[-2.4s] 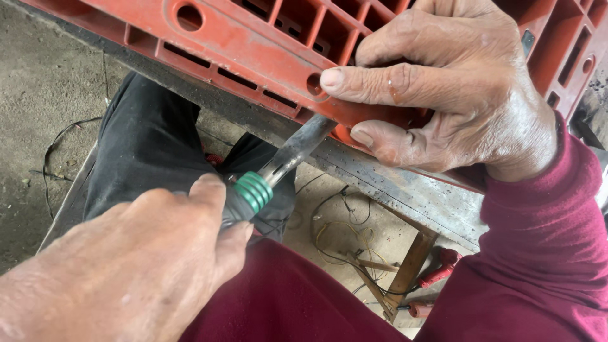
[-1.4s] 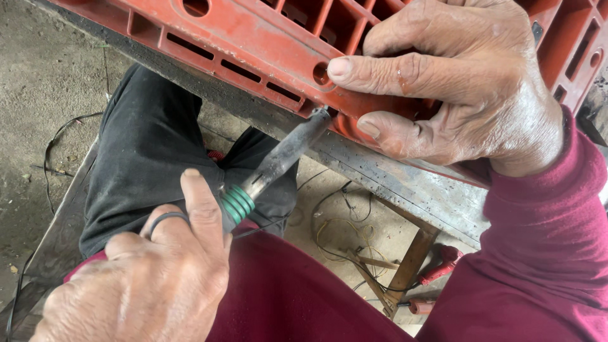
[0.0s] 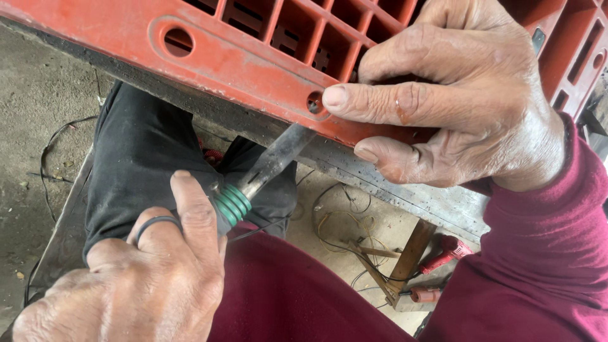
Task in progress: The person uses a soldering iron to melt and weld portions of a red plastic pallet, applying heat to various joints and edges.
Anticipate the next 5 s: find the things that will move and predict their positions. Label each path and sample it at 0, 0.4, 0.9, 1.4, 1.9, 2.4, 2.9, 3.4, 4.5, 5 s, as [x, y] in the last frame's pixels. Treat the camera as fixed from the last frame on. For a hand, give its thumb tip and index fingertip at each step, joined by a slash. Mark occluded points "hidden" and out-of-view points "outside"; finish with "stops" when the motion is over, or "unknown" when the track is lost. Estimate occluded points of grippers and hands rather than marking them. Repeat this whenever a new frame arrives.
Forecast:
soldering iron with green taped handle: [247, 188] [249, 215] [204, 250] [312, 271] [429, 279] [565, 238] outside [509, 58] outside outside
red plastic pallet: [295, 48] [275, 57] outside outside outside outside outside outside outside outside
left hand: [173, 248]/[166, 199] [218, 275]/[191, 216] [173, 296]/[168, 244] [267, 304]/[274, 256] [429, 315]/[501, 294] [552, 205]/outside [526, 222]/[568, 167] [180, 229]/outside unknown
right hand: [356, 145]/[337, 104] [347, 151]/[331, 114] [345, 338]/[332, 327] [271, 336]/[277, 255] [391, 288]/[397, 251] [510, 245]/[520, 222] [586, 195]/outside [500, 109]/[527, 86] [314, 27]/outside [380, 49]/outside

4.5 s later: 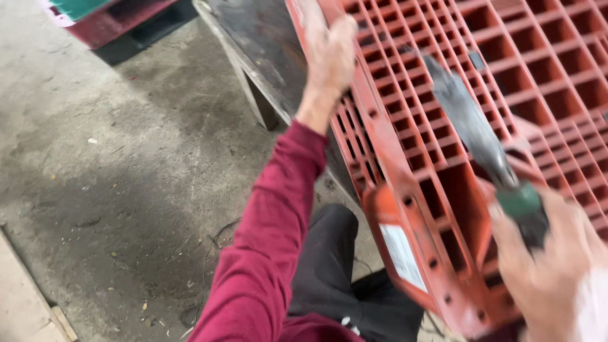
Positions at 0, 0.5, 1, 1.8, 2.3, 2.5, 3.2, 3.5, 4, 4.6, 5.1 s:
soldering iron with green taped handle: [502, 173] [603, 223] [522, 275] [530, 285] [533, 281] [533, 281] [550, 322] [519, 297] [511, 295] [499, 288] [487, 277]
red plastic pallet: [475, 133] [428, 156] [411, 120] [389, 97] [374, 81] [386, 78] [410, 102] [419, 109] [338, 110] stops
left hand: [349, 13]/outside [421, 159]/[428, 132] [480, 238]/[496, 213] unknown
right hand: [500, 214]/[527, 198] [554, 249]/[584, 228] [481, 276]/[488, 261] [485, 288]/[488, 272] [485, 283]/[489, 270] [488, 279]/[490, 268] [501, 311]/[511, 302] [478, 294]/[491, 287] [473, 294]/[483, 285] [460, 289]/[469, 282] [448, 282]/[459, 274]

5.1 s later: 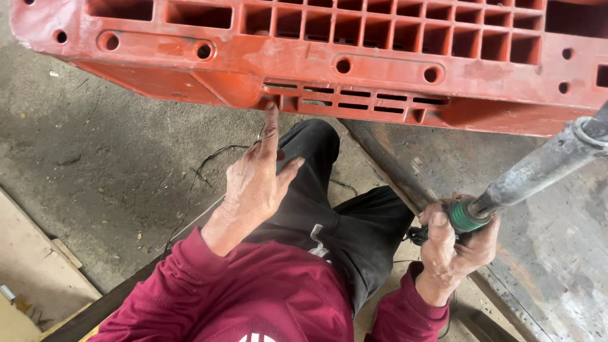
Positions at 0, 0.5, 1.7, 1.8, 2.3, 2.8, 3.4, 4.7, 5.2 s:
soldering iron with green taped handle: [487, 201] [390, 227] [319, 167] [315, 161] [319, 147] [348, 149] [314, 146] [313, 132] [338, 139]
left hand: [298, 164]/[265, 104] [240, 137]/[235, 122] [299, 198]/[330, 194] [296, 200]/[318, 197] [310, 192]/[326, 189] [336, 182]/[344, 199] [301, 172]/[311, 185] [302, 161]/[308, 180] [324, 169]/[330, 191]
right hand: [441, 211]/[456, 203] [378, 244]/[399, 219] [336, 237]/[346, 194] [288, 222]/[336, 176] [295, 176]/[336, 140] [347, 175]/[371, 143] [305, 190]/[314, 141] [311, 160]/[320, 120] [332, 164]/[359, 130]

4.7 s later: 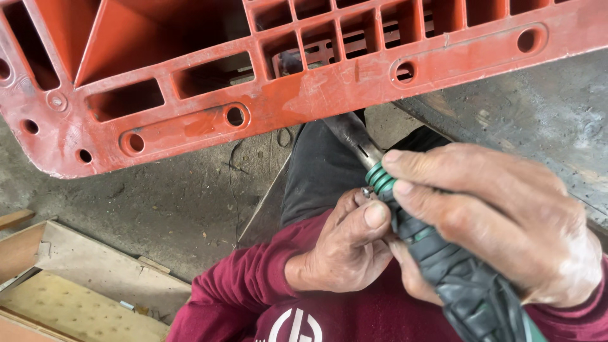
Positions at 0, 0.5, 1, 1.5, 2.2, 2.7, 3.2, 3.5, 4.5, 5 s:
soldering iron with green taped handle: [382, 177] [411, 167] [377, 193] [397, 183] [397, 179] [388, 172] [383, 187] [383, 188] [400, 189] [404, 190]
left hand: [375, 208]/[387, 224] [401, 205]/[413, 220] [372, 221]/[381, 234] [400, 219]/[408, 236] [395, 221]/[411, 228] [390, 212]/[396, 232] [394, 234]/[405, 231] [398, 239]/[410, 234] [427, 237]/[445, 221] [434, 238]/[451, 225]
right hand: [401, 225]/[406, 185] [427, 219]/[450, 164] [391, 243]/[399, 206] [413, 235]/[436, 185] [406, 222]/[430, 191] [396, 226]/[413, 181] [390, 235]/[411, 193] [390, 242]/[408, 199] [403, 240]/[431, 212] [408, 246]/[435, 213]

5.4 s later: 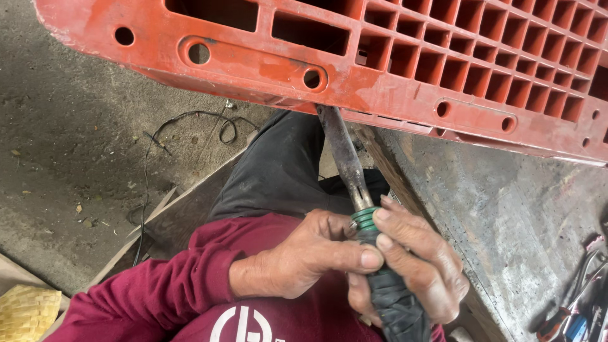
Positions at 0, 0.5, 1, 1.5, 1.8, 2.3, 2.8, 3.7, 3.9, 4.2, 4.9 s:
soldering iron with green taped handle: [364, 209] [361, 205] [352, 216] [355, 212] [353, 211] [355, 219] [356, 211] [354, 219] [356, 218] [390, 212] [397, 205]
left hand: [372, 253]/[378, 260] [368, 255]/[377, 262] [352, 266]/[364, 262] [356, 260]/[368, 256] [352, 263]/[364, 262] [357, 277]/[371, 262] [357, 264]/[361, 260] [340, 275]/[347, 269] [342, 275]/[350, 267] [385, 271]/[391, 265] [390, 262]/[398, 254]
right hand: [355, 255]/[381, 234] [352, 257]/[381, 235] [334, 268]/[366, 248] [334, 265]/[366, 246] [328, 269]/[364, 248] [339, 278]/[376, 254] [338, 262]/[368, 243] [333, 270]/[368, 252] [343, 262]/[368, 247] [382, 273]/[416, 251] [389, 255]/[418, 236]

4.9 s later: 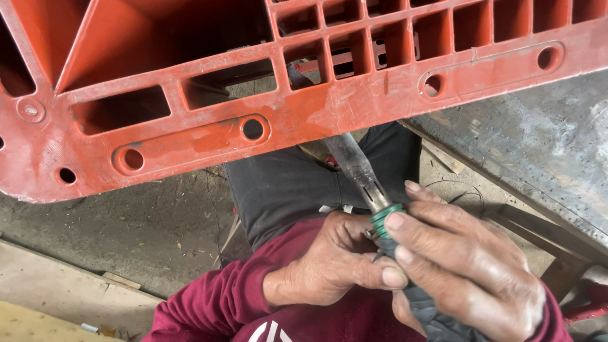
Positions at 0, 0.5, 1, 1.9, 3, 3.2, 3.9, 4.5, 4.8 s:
soldering iron with green taped handle: [382, 209] [384, 205] [383, 202] [384, 194] [418, 168] [411, 177] [392, 208] [372, 222] [371, 216]
left hand: [396, 274]/[406, 259] [403, 267]/[407, 262] [398, 266]/[402, 256] [389, 251]/[403, 235] [437, 215]/[431, 229] [428, 228]/[428, 237] [401, 276]/[413, 263] [388, 288]/[392, 278] [386, 282]/[390, 272]
right hand: [387, 273]/[405, 247] [389, 266]/[412, 234] [385, 274]/[413, 234] [383, 258]/[399, 226] [434, 225]/[463, 183] [431, 238]/[450, 195] [394, 270]/[406, 250] [377, 289]/[401, 258] [375, 282]/[404, 252]

